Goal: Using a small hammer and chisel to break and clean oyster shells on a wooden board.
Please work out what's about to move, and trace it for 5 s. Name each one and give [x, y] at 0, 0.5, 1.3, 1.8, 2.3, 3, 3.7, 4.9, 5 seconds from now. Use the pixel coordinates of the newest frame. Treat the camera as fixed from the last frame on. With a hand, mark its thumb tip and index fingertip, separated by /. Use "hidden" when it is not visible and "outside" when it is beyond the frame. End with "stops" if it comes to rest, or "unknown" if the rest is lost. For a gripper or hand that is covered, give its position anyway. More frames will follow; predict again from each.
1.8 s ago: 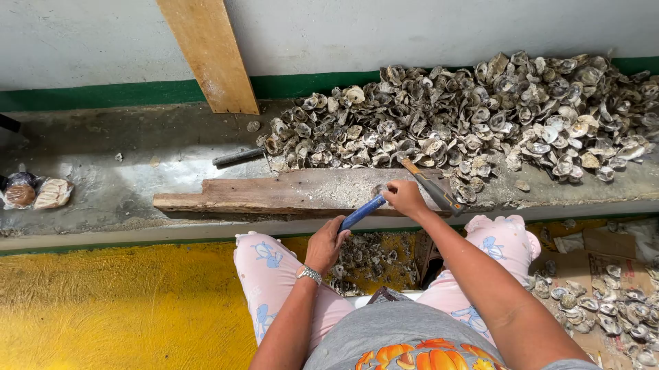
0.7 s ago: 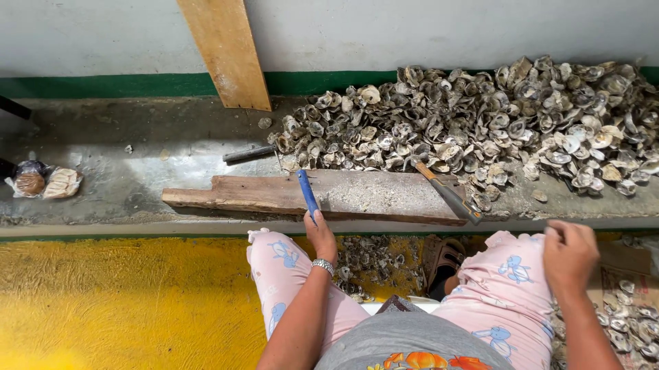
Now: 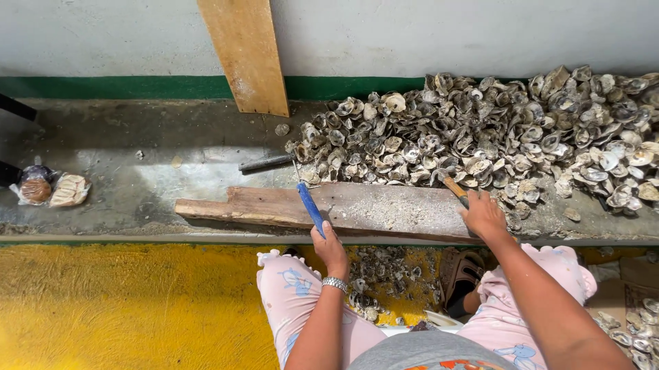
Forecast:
blue-handled chisel punch: [311, 209] [312, 212] [308, 212] [315, 225] [311, 212] [316, 218] [316, 215] [340, 210] [343, 210]
small claw hammer: [462, 195] [519, 174] [528, 193] stops
long dusty wooden board: [327, 209] [327, 209] [343, 205] [333, 201] [334, 198] [334, 212] [336, 211] [352, 203] [352, 203]
left hand: [324, 222]/[326, 223] [333, 222]/[329, 229] [328, 222]/[328, 224] [330, 219]/[332, 219] [331, 223]/[328, 225] [335, 226]/[327, 225] [335, 224]/[325, 224] [353, 224]/[347, 226] [354, 224]/[348, 227]
right hand: [464, 211]/[475, 200] [518, 185]/[526, 176] [477, 181]/[483, 199] [489, 176]/[486, 186] [470, 175]/[474, 185] [468, 188]/[471, 203] [448, 265]/[454, 212] [403, 166]/[405, 154] [409, 158]/[411, 153]

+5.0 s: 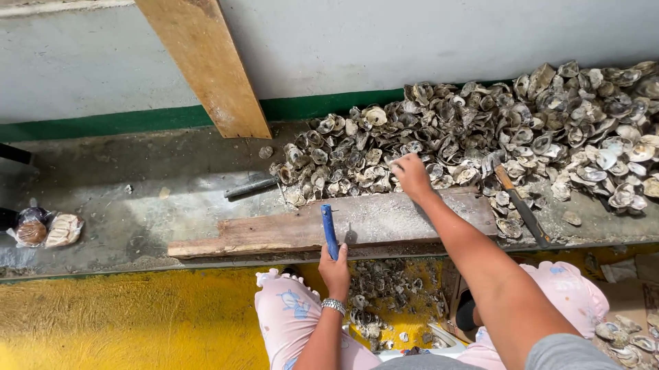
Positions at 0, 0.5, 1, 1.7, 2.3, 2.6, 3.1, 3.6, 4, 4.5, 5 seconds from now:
blue-handled chisel punch: [331, 231] [339, 229] [374, 222] [391, 221] [398, 227] [385, 217] [376, 258] [354, 247] [350, 241] [338, 240] [336, 239]
small claw hammer: [518, 200] [518, 200] [513, 194] [503, 202] [446, 246] [468, 213] [464, 220] stops
small pale oyster shell: [395, 162] [406, 205] [410, 216] [410, 216] [410, 216] [410, 216] [409, 239] [486, 251] hidden hidden hidden
left hand: [342, 245]/[337, 248] [351, 244]/[346, 248] [371, 241]/[365, 232] [387, 240]/[379, 229] [392, 242]/[383, 229] [383, 235]/[380, 232] [372, 257]/[385, 260] [355, 262]/[357, 261] [353, 255]/[357, 258] [352, 258]/[347, 260] [351, 255]/[345, 261]
right hand: [394, 171]/[396, 165] [405, 212]/[403, 200] [517, 222]/[530, 209] [495, 233]/[494, 237] [459, 278]/[467, 268] [475, 241]/[485, 236] [404, 245]/[415, 210] [462, 248]/[473, 227] outside [605, 266]/[607, 263] [419, 192]/[418, 189]

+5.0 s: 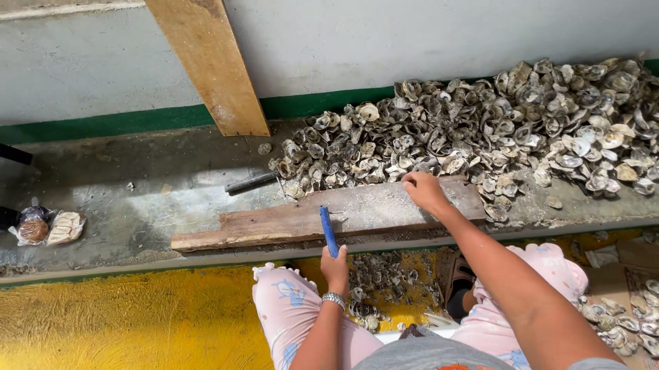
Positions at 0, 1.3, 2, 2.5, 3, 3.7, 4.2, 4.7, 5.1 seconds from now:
blue-handled chisel punch: [328, 230] [328, 229] [328, 231] [334, 230] [333, 232] [334, 228] [333, 224] [335, 224] [351, 225]
small claw hammer: [445, 204] [445, 204] [445, 204] [445, 204] [445, 204] [445, 204] [445, 204] [436, 201] [431, 198]
thin oyster shell piece: [409, 182] [586, 264] hidden hidden hidden hidden hidden hidden hidden
rough clustered oyster shell: hidden hidden hidden hidden [367, 151] [383, 163] [379, 198] [373, 211] [373, 211]
left hand: [343, 245]/[338, 251] [341, 244]/[336, 249] [341, 245]/[336, 250] [345, 244]/[341, 247] [345, 244]/[340, 249] [347, 242]/[343, 247] [343, 238]/[339, 242] [338, 237]/[338, 240] [352, 238]/[347, 238]
right hand: [405, 182]/[404, 180] [595, 265]/[598, 261] [475, 176]/[473, 172] [323, 194]/[307, 188] [376, 151]/[371, 149] [384, 151]/[380, 150] [387, 194]/[383, 188] [416, 210]/[413, 195] [431, 209]/[439, 211]

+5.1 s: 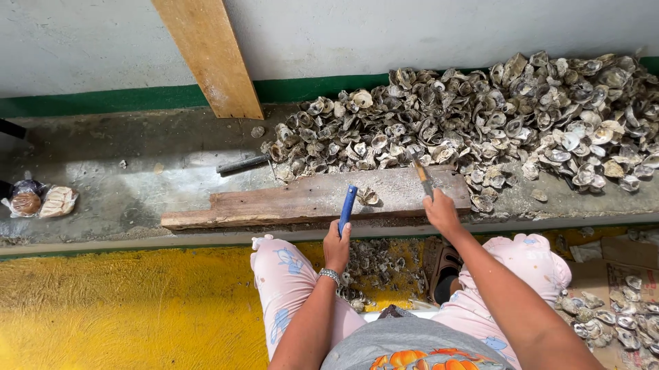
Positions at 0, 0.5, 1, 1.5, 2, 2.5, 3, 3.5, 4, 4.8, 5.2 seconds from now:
blue-handled chisel punch: [347, 210] [353, 206] [314, 182] [307, 186] stops
small claw hammer: [427, 186] [406, 217] [425, 207] [403, 199] [398, 203] [395, 204] [401, 199] [397, 202] [407, 200] [394, 205] [413, 195]
rough clustered oyster shell: [368, 196] [368, 196] [368, 196] [374, 199] [372, 195] [365, 196] [368, 195] [368, 197] [369, 197] [366, 195] [384, 220]
left hand: [347, 222]/[343, 222] [352, 221]/[349, 224] [311, 197]/[298, 187] [373, 203]/[358, 197] [370, 205]/[361, 195] [366, 202]/[359, 205] [368, 200]/[357, 201] [366, 201]/[357, 205] [368, 203]/[358, 205] [366, 201]/[355, 205] [378, 227]/[376, 224]
right hand: [427, 198]/[435, 200] [405, 226]/[403, 231] [420, 213]/[433, 205] [403, 215]/[405, 216] [393, 210]/[396, 212] [396, 211]/[398, 223] [397, 211]/[400, 221] [395, 211]/[397, 220] [399, 211]/[408, 224] [393, 217]/[398, 227] [407, 202]/[408, 211]

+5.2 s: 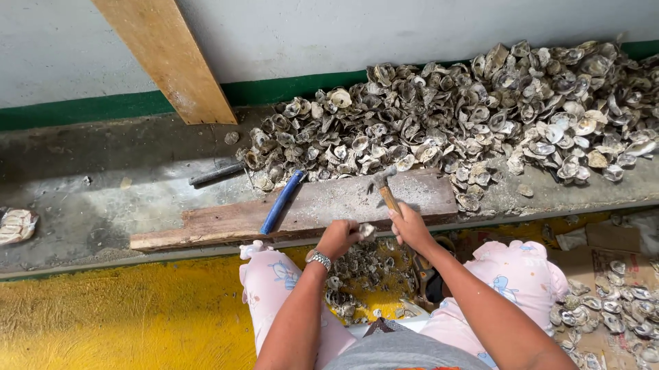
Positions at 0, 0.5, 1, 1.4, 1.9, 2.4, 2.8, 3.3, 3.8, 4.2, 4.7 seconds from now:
small claw hammer: [393, 207] [384, 216] [371, 225] [386, 212] [389, 209] [377, 215] [376, 218] [379, 220] [370, 221] [375, 216] [403, 200]
rough clustered oyster shell: [366, 231] [351, 209] [342, 203] [357, 191] [356, 190] [349, 202] [347, 206] [347, 208] [346, 208] [345, 207] [354, 202]
left hand: [361, 237]/[358, 234] [345, 206]/[342, 211] [340, 201]/[340, 196] [355, 205]/[345, 189] [361, 199]/[354, 192] [342, 206]/[344, 194] [347, 201]/[347, 206] [347, 201]/[346, 204] [343, 200]/[342, 205] [343, 200]/[343, 206] [349, 210]/[350, 209]
right hand: [389, 211]/[391, 219] [381, 224]/[388, 231] [369, 233]/[377, 229] [380, 222]/[384, 227] [384, 217]/[388, 221] [375, 223]/[381, 224] [376, 229]/[382, 226] [374, 225]/[378, 225] [369, 230]/[375, 227] [373, 225]/[377, 231] [396, 206]/[401, 211]

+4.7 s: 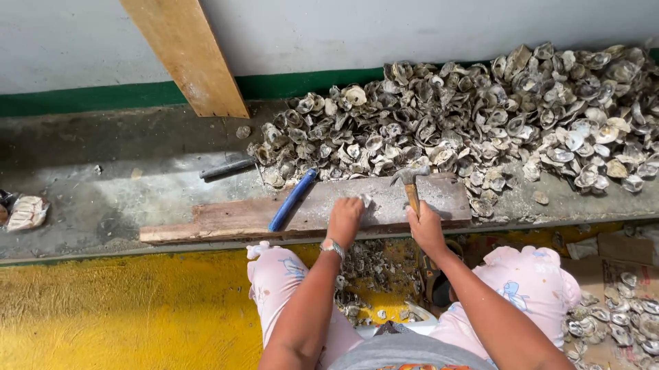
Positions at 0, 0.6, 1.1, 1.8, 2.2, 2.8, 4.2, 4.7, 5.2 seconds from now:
blue-handled chisel punch: [292, 199] [292, 199] [292, 199] [335, 187] [326, 183] [350, 225] [352, 227] [361, 233] [363, 230]
small claw hammer: [414, 200] [450, 231] [437, 227] [414, 223] [410, 227] [414, 230] [420, 206] [435, 199] [435, 199]
rough clustered oyster shell: [366, 201] [374, 227] [368, 221] [368, 221] [368, 221] [368, 221] [368, 221] [387, 223] [396, 218]
left hand: [359, 208]/[360, 207] [354, 237]/[364, 226] [337, 220]/[335, 209] [313, 217]/[308, 206] [341, 202]/[325, 185] [347, 247]/[341, 239] [348, 247]/[342, 241] [354, 253]/[348, 243] [353, 253]/[348, 239]
right hand: [407, 206]/[412, 211] [436, 230]/[444, 237] [426, 230]/[425, 209] [405, 227]/[409, 227] [402, 230]/[403, 231] [404, 231]/[406, 233] [414, 211]/[421, 210] [385, 209]/[383, 203] [397, 203]/[398, 196]

